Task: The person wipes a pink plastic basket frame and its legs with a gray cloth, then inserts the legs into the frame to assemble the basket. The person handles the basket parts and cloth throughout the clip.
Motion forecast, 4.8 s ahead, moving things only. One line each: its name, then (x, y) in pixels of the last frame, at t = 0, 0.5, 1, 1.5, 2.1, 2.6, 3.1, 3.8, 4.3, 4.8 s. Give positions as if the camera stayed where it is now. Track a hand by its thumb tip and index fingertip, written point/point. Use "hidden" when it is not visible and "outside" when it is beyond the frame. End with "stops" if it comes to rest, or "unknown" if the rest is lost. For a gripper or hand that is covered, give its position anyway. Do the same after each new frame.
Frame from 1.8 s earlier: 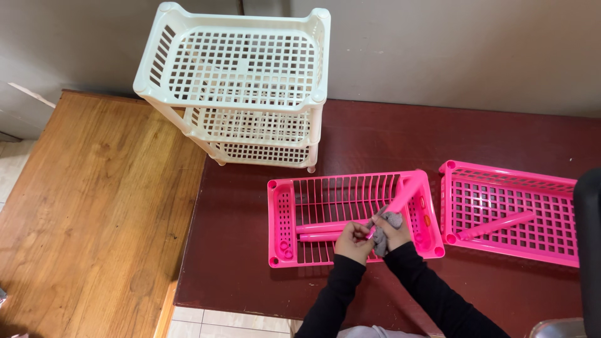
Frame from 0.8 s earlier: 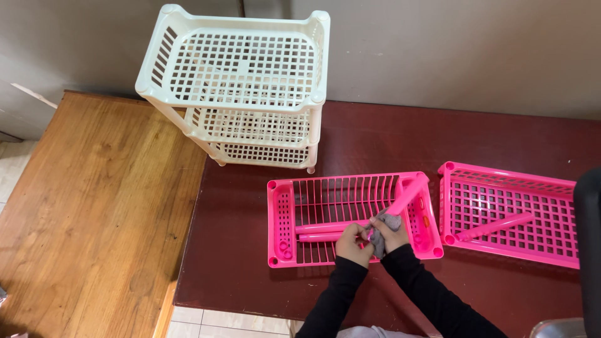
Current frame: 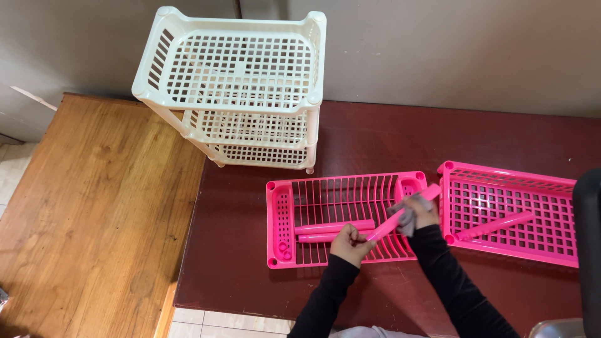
gray cloth: (410, 214) (405, 221) (426, 210) (420, 207) (418, 216) (401, 222) (450, 215) (539, 238) (531, 223) (417, 216)
pink plastic leg: (401, 215) (406, 217) (405, 224) (401, 222) (404, 221) (409, 212) (417, 222) (507, 213) (502, 182) (502, 182)
pink plastic leg: (334, 227) (334, 227) (334, 227) (334, 227) (334, 227) (334, 227) (334, 227) (330, 228) (337, 225) (400, 218)
left hand: (373, 242)/(356, 239) (378, 248)/(362, 244) (372, 248)/(355, 246) (368, 243)/(353, 245) (372, 248)/(353, 248) (378, 246)/(360, 247) (372, 234)/(360, 240) (344, 236)/(344, 222) (324, 233)/(328, 220) (388, 233)/(385, 220)
right hand: (407, 199)/(405, 199) (397, 206)/(399, 203) (429, 193)/(424, 190) (421, 189)/(420, 188) (420, 201)/(417, 199) (399, 207)/(398, 206) (441, 207)/(442, 195) (546, 218)/(549, 217) (526, 214)/(560, 212) (434, 208)/(424, 206)

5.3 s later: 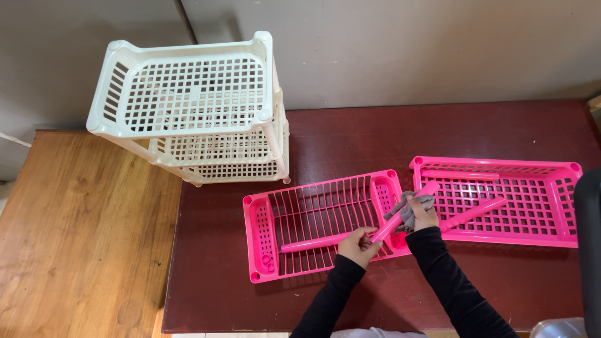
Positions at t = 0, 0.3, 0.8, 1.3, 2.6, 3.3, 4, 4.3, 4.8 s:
gray cloth: (409, 210) (385, 225) (384, 224) (385, 225) (411, 204) (407, 204) (419, 201) (387, 222) (380, 227)
pink plastic leg: (404, 214) (396, 204) (392, 197) (399, 202) (395, 216) (391, 218) (397, 219) (395, 207) (393, 207)
left hand: (381, 244)/(375, 230) (377, 237)/(373, 228) (373, 232)/(369, 233) (369, 234)/(365, 233) (372, 244)/(362, 243) stops
right hand: (411, 197)/(407, 195) (379, 217)/(375, 208) (375, 216)/(373, 209) (377, 217)/(381, 211) (407, 194)/(406, 191) (402, 191)/(403, 187) (416, 190)/(418, 188) (380, 213)/(382, 209) (371, 223)/(379, 214)

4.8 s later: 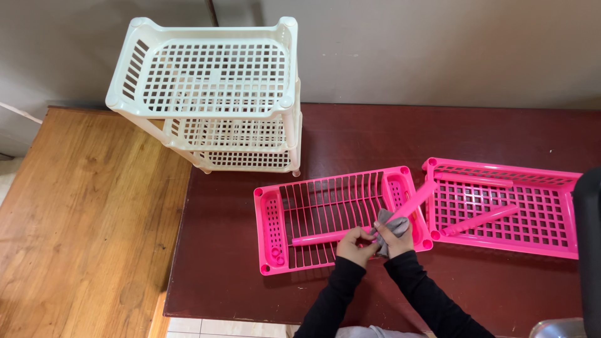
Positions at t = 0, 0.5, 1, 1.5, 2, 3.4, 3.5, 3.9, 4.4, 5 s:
gray cloth: (391, 229) (427, 216) (424, 211) (431, 210) (425, 212) (375, 231) (372, 230) (362, 230) (368, 227) (383, 220)
pink plastic leg: (407, 209) (410, 222) (403, 221) (404, 224) (405, 224) (387, 220) (385, 218) (374, 216) (375, 216) (376, 221)
left hand: (379, 243)/(371, 240) (379, 245)/(374, 241) (373, 245)/(365, 238) (374, 249)/(364, 243) (374, 253)/(363, 249) (352, 249)/(350, 246) (349, 247)/(348, 245) (346, 248)/(340, 243) stops
right hand: (382, 224)/(391, 215) (419, 205)/(424, 204) (417, 198)/(420, 202) (424, 199)/(429, 197) (418, 202)/(419, 199) (366, 223)/(371, 217) (363, 223)/(369, 217) (356, 220)/(369, 218) (361, 219)/(376, 216) (377, 208)/(381, 202)

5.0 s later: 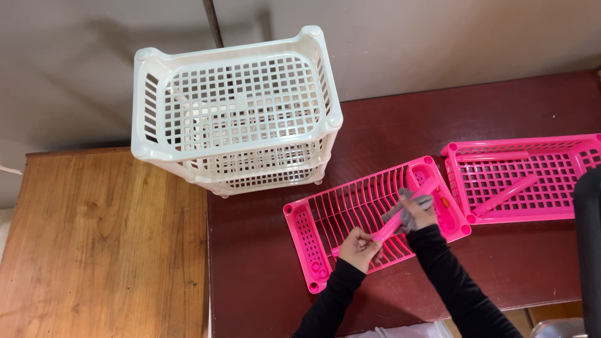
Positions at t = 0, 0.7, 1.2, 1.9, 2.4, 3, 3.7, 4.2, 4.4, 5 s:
gray cloth: (409, 210) (418, 214) (434, 208) (400, 229) (405, 216) (394, 224) (374, 239) (375, 230) (393, 212) (378, 225)
pink plastic leg: (404, 213) (417, 211) (412, 226) (410, 214) (410, 211) (411, 206) (386, 216) (382, 216) stops
left hand: (377, 242)/(371, 241) (382, 238)/(379, 238) (384, 248)/(382, 245) (387, 247)/(385, 239) (385, 243)/(383, 234) (385, 241)/(385, 229) (362, 244)/(364, 233) (364, 244)/(361, 233) (368, 246)/(364, 235) (363, 247)/(355, 236)
right hand: (403, 200)/(403, 193) (409, 205)/(412, 202) (426, 200)/(430, 196) (393, 219)/(399, 211) (399, 207)/(414, 202) (394, 217)/(387, 214) (379, 259)/(368, 233) (388, 249)/(372, 225) (399, 230)/(390, 205) (386, 244)/(371, 224)

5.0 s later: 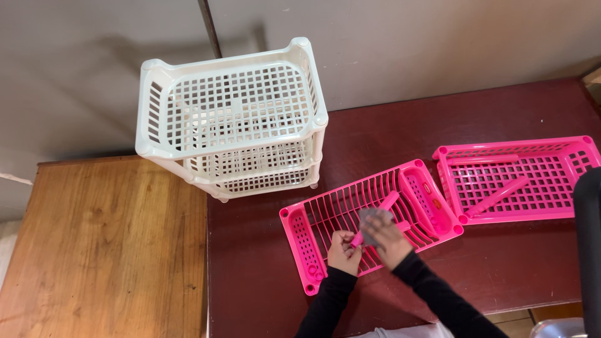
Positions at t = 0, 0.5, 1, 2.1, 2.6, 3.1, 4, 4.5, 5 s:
gray cloth: (373, 225) (383, 215) (392, 214) (378, 224) (361, 237) (358, 240) (380, 230) (392, 227) (382, 231)
pink plastic leg: (376, 219) (375, 225) (375, 223) (372, 228) (378, 228) (377, 228) (380, 231) (380, 235) (376, 234)
left hand: (359, 247)/(351, 236) (358, 248)/(350, 250) (354, 246)/(347, 247) (353, 244)/(347, 237) (353, 246)/(346, 238) (352, 250)/(346, 235) (356, 244)/(355, 237) (358, 249)/(354, 242) (350, 244)/(346, 237)
right hand: (381, 243)/(366, 224) (386, 232)/(376, 210) (396, 229)/(386, 206) (382, 242)/(375, 214) (372, 254)/(360, 228) (365, 256)/(353, 232) (385, 240)/(373, 220) (397, 234)/(387, 214) (386, 245)/(377, 216)

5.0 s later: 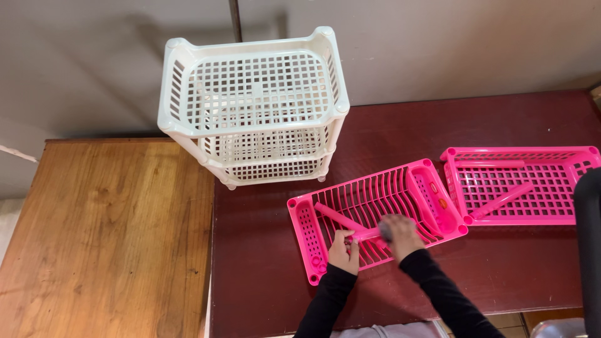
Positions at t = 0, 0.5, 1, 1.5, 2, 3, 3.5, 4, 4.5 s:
gray cloth: (387, 230) (366, 237) (369, 240) (400, 228) (427, 217) (544, 204) (517, 200) (407, 221) (381, 223)
pink plastic leg: (380, 232) (385, 229) (386, 229) (389, 232) (403, 222) (511, 199) (507, 211) stops
pink plastic leg: (349, 224) (349, 224) (349, 224) (349, 224) (349, 224) (349, 224) (349, 224) (348, 219) (361, 220)
left hand: (355, 240)/(351, 233) (352, 240)/(350, 232) (359, 245)/(357, 234) (367, 244)/(362, 238) (370, 232)/(363, 228) (453, 212)/(457, 202) (423, 213)/(426, 200) (327, 218)/(329, 205) (337, 233)/(338, 218)
right hand: (390, 244)/(383, 215) (373, 253)/(362, 226) (375, 253)/(363, 229) (400, 236)/(393, 220) (428, 227)/(425, 207) (534, 208)/(536, 194) (509, 204)/(513, 194) (406, 225)/(401, 211) (377, 235)/(376, 212)

